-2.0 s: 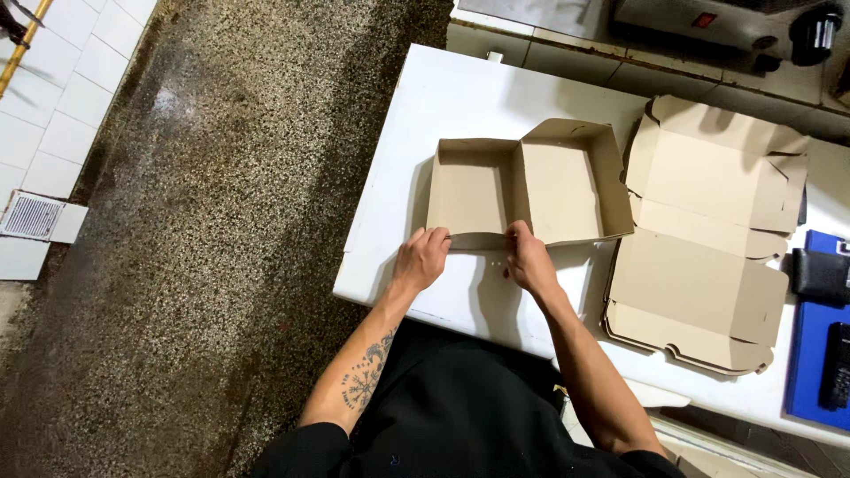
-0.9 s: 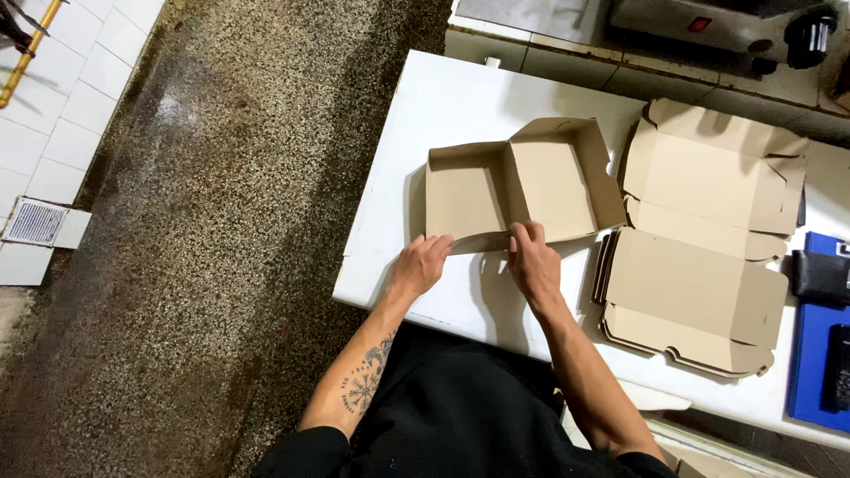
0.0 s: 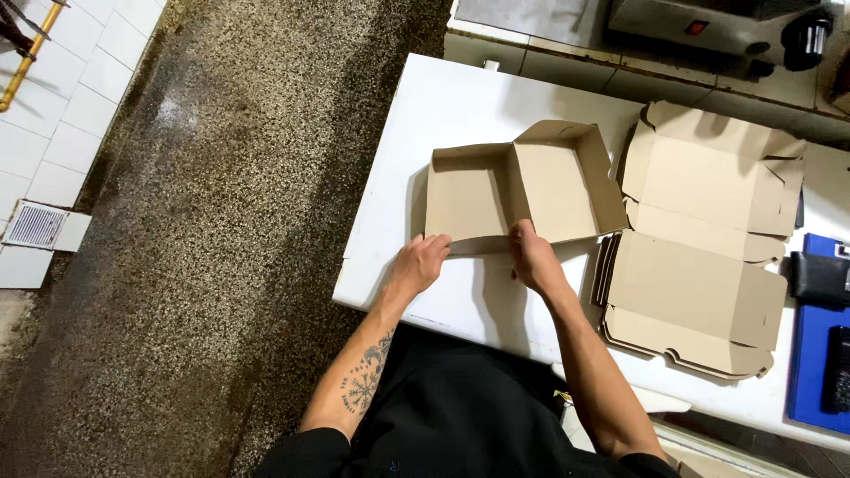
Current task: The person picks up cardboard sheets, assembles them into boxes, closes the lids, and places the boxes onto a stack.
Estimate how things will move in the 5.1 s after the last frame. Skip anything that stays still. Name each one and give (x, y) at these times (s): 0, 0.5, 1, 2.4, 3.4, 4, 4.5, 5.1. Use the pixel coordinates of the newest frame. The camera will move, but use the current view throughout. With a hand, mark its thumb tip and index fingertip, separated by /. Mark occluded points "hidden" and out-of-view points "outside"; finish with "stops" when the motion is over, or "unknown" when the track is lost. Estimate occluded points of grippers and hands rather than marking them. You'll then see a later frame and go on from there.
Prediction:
left hand: (448, 249)/(447, 249) (448, 248)/(449, 247) (452, 252)/(448, 250) (453, 254)/(454, 250) (457, 259)/(456, 258) (471, 261)/(465, 261) (478, 260)/(475, 261) (479, 258)/(477, 259)
right hand: (514, 257)/(511, 239) (516, 262)/(509, 240) (509, 253)/(509, 244) (512, 266)/(502, 251) (509, 252)/(504, 234) (509, 247)/(507, 237) (523, 242)/(530, 235) (530, 240)/(527, 241)

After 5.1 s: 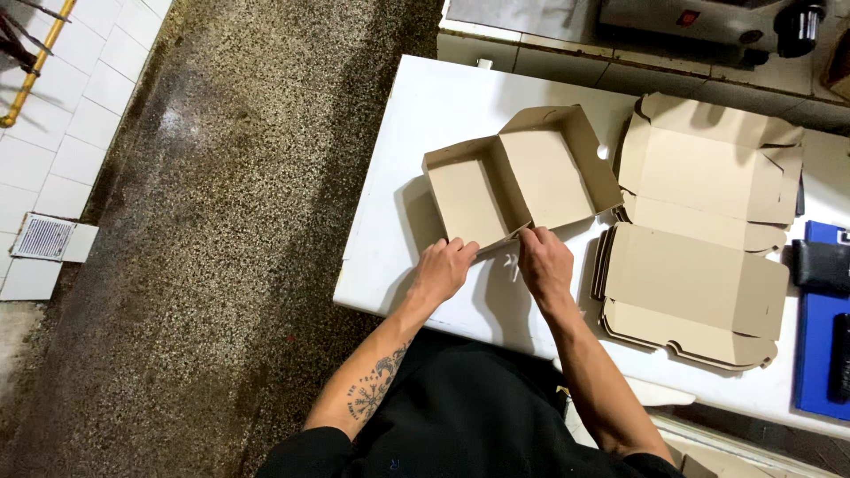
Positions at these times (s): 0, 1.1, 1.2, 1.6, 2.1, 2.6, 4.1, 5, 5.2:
brown cardboard box: (519, 179) (527, 179) (530, 179) (531, 176) (530, 175) (521, 190) (487, 262) stops
left hand: (474, 256)/(472, 257) (462, 249)/(453, 247) (465, 249)/(460, 246) (467, 249)/(461, 253) (465, 250)/(455, 254) (471, 277)/(465, 274) (419, 240)/(421, 227) (442, 245)/(434, 243) (440, 245)/(437, 245)
right hand: (524, 237)/(522, 238) (488, 247)/(487, 247) (488, 246)/(486, 244) (489, 248)/(486, 245) (498, 243)/(494, 239) (567, 211)/(574, 223) (562, 277)/(555, 274) (538, 286)/(555, 285) (535, 288)/(546, 287)

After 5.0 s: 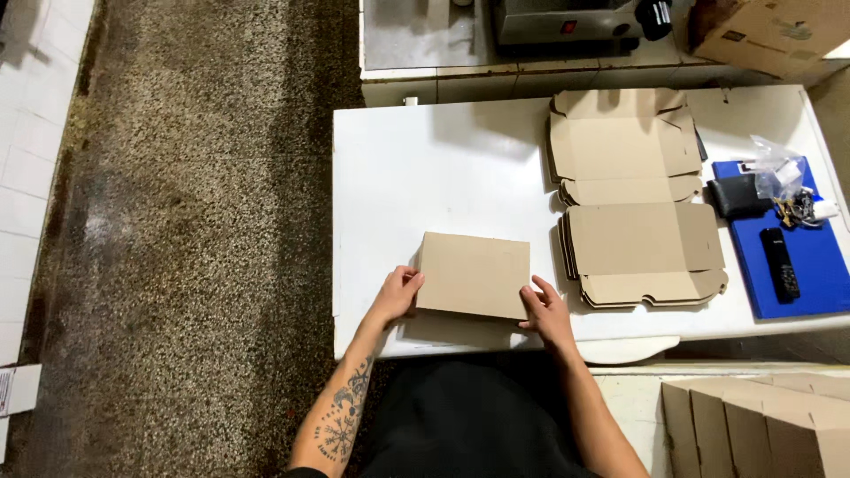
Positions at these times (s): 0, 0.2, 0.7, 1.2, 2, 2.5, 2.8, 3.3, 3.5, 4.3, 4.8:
brown cardboard box: (473, 276) (474, 276) (490, 275) (595, 381) outside (633, 451) (639, 453) (655, 421) stops
brown cardboard box sheet with flaps: (634, 197) (634, 197) (634, 197) (634, 197) (634, 197) (634, 197) (634, 197) (634, 197) (634, 197) (643, 197) (650, 185)
left hand: (423, 274)/(414, 274) (423, 275)/(418, 275) (455, 302)/(442, 265) (555, 373)/(578, 334) outside/(615, 458) (641, 421)/(637, 402) (644, 418)/(638, 396) (563, 305)/(564, 300) (521, 266)/(520, 262) (509, 264)/(507, 253) (494, 249)/(491, 240)
right hand: (521, 285)/(533, 279) (519, 288)/(527, 284) (529, 316)/(545, 300) (610, 466)/(647, 466) outside outside outside (593, 432)/(600, 435) (577, 348)/(586, 348) (603, 239)/(599, 236) (608, 237)/(605, 236)

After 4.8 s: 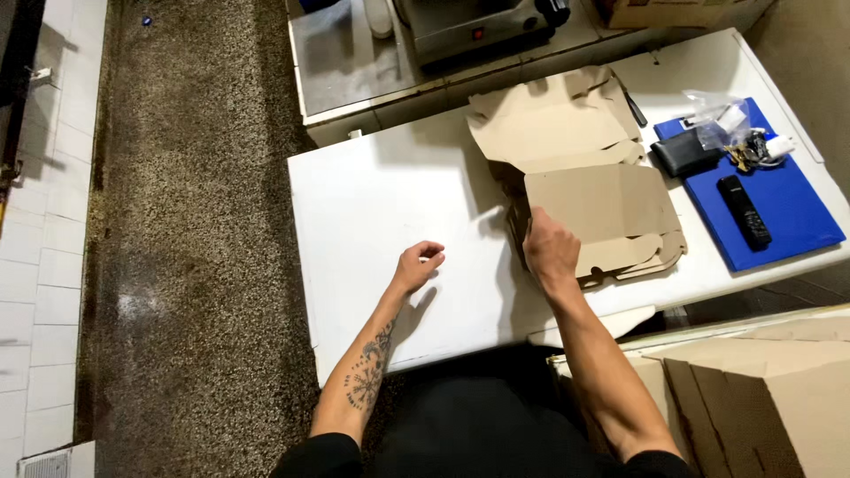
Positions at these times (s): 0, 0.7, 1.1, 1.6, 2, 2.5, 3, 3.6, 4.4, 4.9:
brown cardboard box sheet with flaps: (571, 166) (364, 230) (366, 231) (370, 229) (359, 231) (374, 257) (384, 261) (378, 262) (378, 252) (378, 252)
left hand: (444, 258)/(442, 249) (367, 302)/(371, 285) (405, 286)/(410, 270) (403, 267)/(406, 265) (402, 273)/(406, 270) (407, 326)/(410, 311) (430, 230)/(439, 193) (429, 235)/(436, 233) (438, 237)/(447, 231) (436, 231)/(441, 220)
right hand: (531, 225)/(531, 224) (410, 283)/(398, 277) (467, 298)/(455, 269) (444, 273)/(441, 269) (422, 271)/(418, 270) (451, 240)/(476, 227) (486, 236)/(487, 234) (473, 241)/(473, 240) (463, 239)/(465, 240) (474, 242)/(472, 241)

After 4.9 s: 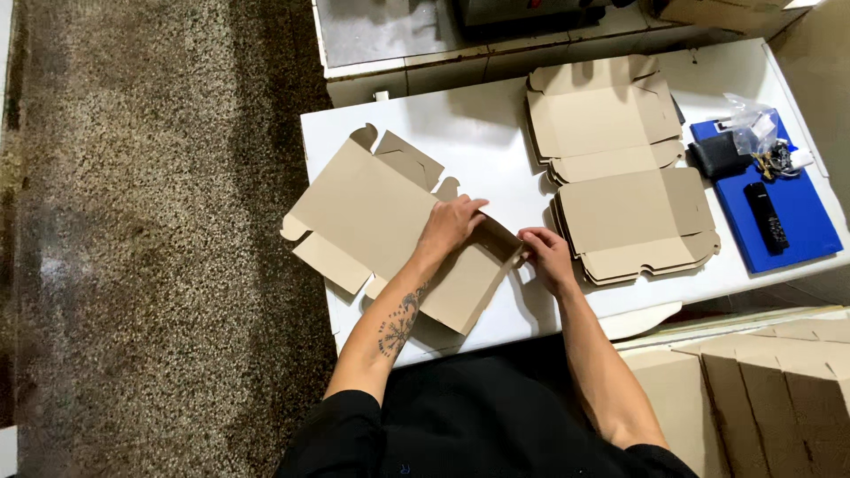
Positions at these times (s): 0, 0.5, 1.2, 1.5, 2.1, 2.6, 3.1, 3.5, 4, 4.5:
brown cardboard box sheet with flaps: (401, 234) (396, 233) (415, 211) (418, 205) (412, 204) (408, 200) (406, 204) (407, 202) (416, 194) (396, 213)
left hand: (482, 218)/(487, 206) (344, 265)/(357, 254) (395, 270)/(399, 266) (383, 278)/(386, 267) (396, 272)/(401, 260) (401, 274)/(405, 263) (349, 300)/(353, 281) (359, 293)/(359, 289) (394, 280)/(391, 282) (354, 284)/(363, 276)
right hand: (523, 233)/(519, 231) (499, 236)/(507, 225) (449, 281)/(437, 260) (453, 259)/(447, 253) (433, 253)/(428, 253) (428, 257)/(422, 258) (413, 269)/(403, 255) (408, 271)/(400, 268) (410, 276)/(403, 271) (437, 258)/(444, 257)

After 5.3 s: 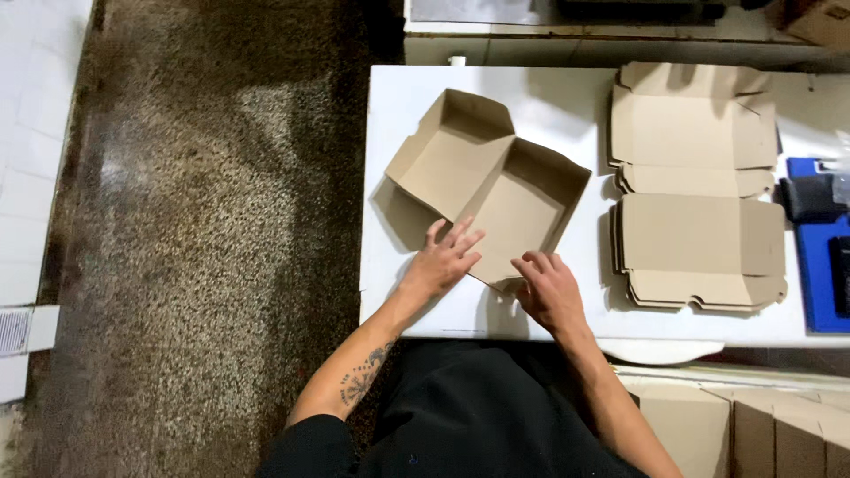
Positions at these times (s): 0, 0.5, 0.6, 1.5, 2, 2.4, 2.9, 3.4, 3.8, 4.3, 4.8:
brown cardboard box sheet with flaps: (486, 189) (494, 185) (496, 184) (500, 183) (501, 183) (502, 179) (497, 177) (493, 183) stops
left hand: (468, 261)/(474, 255) (486, 283)/(502, 257) (491, 281)/(499, 259) (491, 265)/(495, 250) (505, 265)/(487, 261) (522, 253)/(514, 245) (525, 243)/(528, 245) (518, 243)/(536, 245) (520, 245)/(542, 247) (519, 246)/(541, 247) (497, 250)/(505, 240)
right hand: (526, 285)/(514, 265) (552, 281)/(549, 275) (556, 285)/(553, 281) (552, 289)/(552, 272) (539, 270)/(548, 268) (552, 256)/(564, 250) (557, 279)/(560, 269) (570, 260)/(573, 262) (562, 256)/(566, 258) (552, 254)/(555, 256) (561, 263)/(559, 250)

